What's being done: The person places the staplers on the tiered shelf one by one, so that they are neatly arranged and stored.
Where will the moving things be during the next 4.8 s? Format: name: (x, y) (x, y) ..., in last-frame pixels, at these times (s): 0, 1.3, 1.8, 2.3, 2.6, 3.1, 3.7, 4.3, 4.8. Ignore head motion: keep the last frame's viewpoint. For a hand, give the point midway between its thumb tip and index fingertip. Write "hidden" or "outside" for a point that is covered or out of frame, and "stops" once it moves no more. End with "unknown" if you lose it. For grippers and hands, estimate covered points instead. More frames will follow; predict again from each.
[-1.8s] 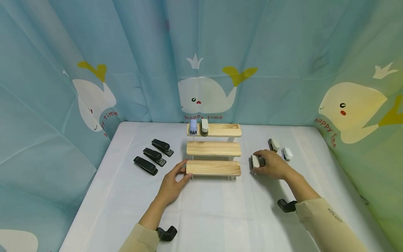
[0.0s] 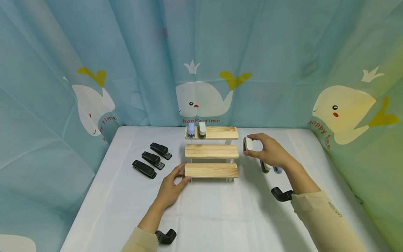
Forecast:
small white stapler: (248, 145) (240, 131) (235, 130) (229, 129) (225, 129) (220, 128) (216, 129) stops
right hand: (254, 144) (246, 131) (241, 130) (234, 129) (230, 128) (225, 128) (220, 128) stops

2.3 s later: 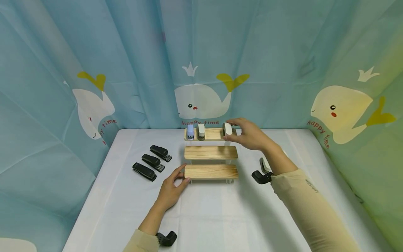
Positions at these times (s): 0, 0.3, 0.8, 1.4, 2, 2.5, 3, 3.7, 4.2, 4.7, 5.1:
small white stapler: (227, 130) (224, 130) (219, 129) (215, 130) stops
right hand: (233, 130) (229, 129) (223, 129) (219, 129) (217, 129) (218, 129) (218, 129) (226, 129) (236, 131) (246, 136) (254, 140)

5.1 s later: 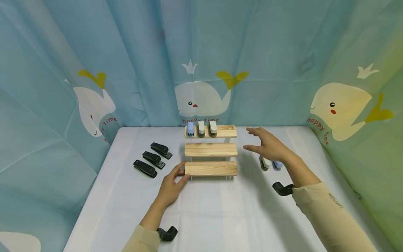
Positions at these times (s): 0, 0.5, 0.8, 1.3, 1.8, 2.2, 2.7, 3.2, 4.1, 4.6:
right hand: (253, 138) (259, 143) (262, 146) (266, 151) (270, 156) (270, 158) stops

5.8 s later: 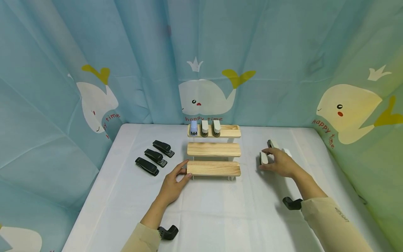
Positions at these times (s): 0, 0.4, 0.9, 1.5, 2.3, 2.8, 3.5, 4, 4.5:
small white stapler: (263, 160) (261, 157) (258, 153) (255, 147) (249, 139) (246, 137) (240, 133) (237, 132) (233, 130)
right hand: (268, 159) (266, 157) (264, 152) (260, 146) (255, 138) (252, 136) (246, 133) (243, 131) (238, 130)

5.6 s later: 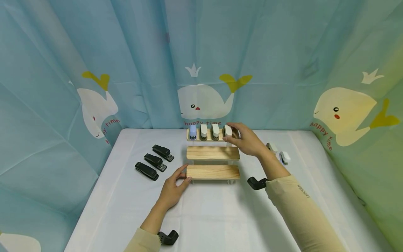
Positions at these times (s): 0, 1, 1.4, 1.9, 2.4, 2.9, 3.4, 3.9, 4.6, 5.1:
right hand: (233, 130) (233, 129) (235, 130) (245, 134) (250, 137) (255, 141) (260, 144) (266, 148) (273, 152) (280, 157)

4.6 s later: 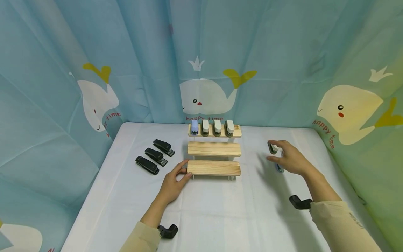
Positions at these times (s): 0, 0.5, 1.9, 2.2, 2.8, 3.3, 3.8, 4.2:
small blue stapler: (280, 167) (280, 167) (279, 163) (279, 163) (276, 163) (275, 164) (273, 165) (271, 164)
right hand: (275, 149) (282, 154) (288, 164) (286, 163) (284, 164) (280, 166) (279, 166) (276, 163)

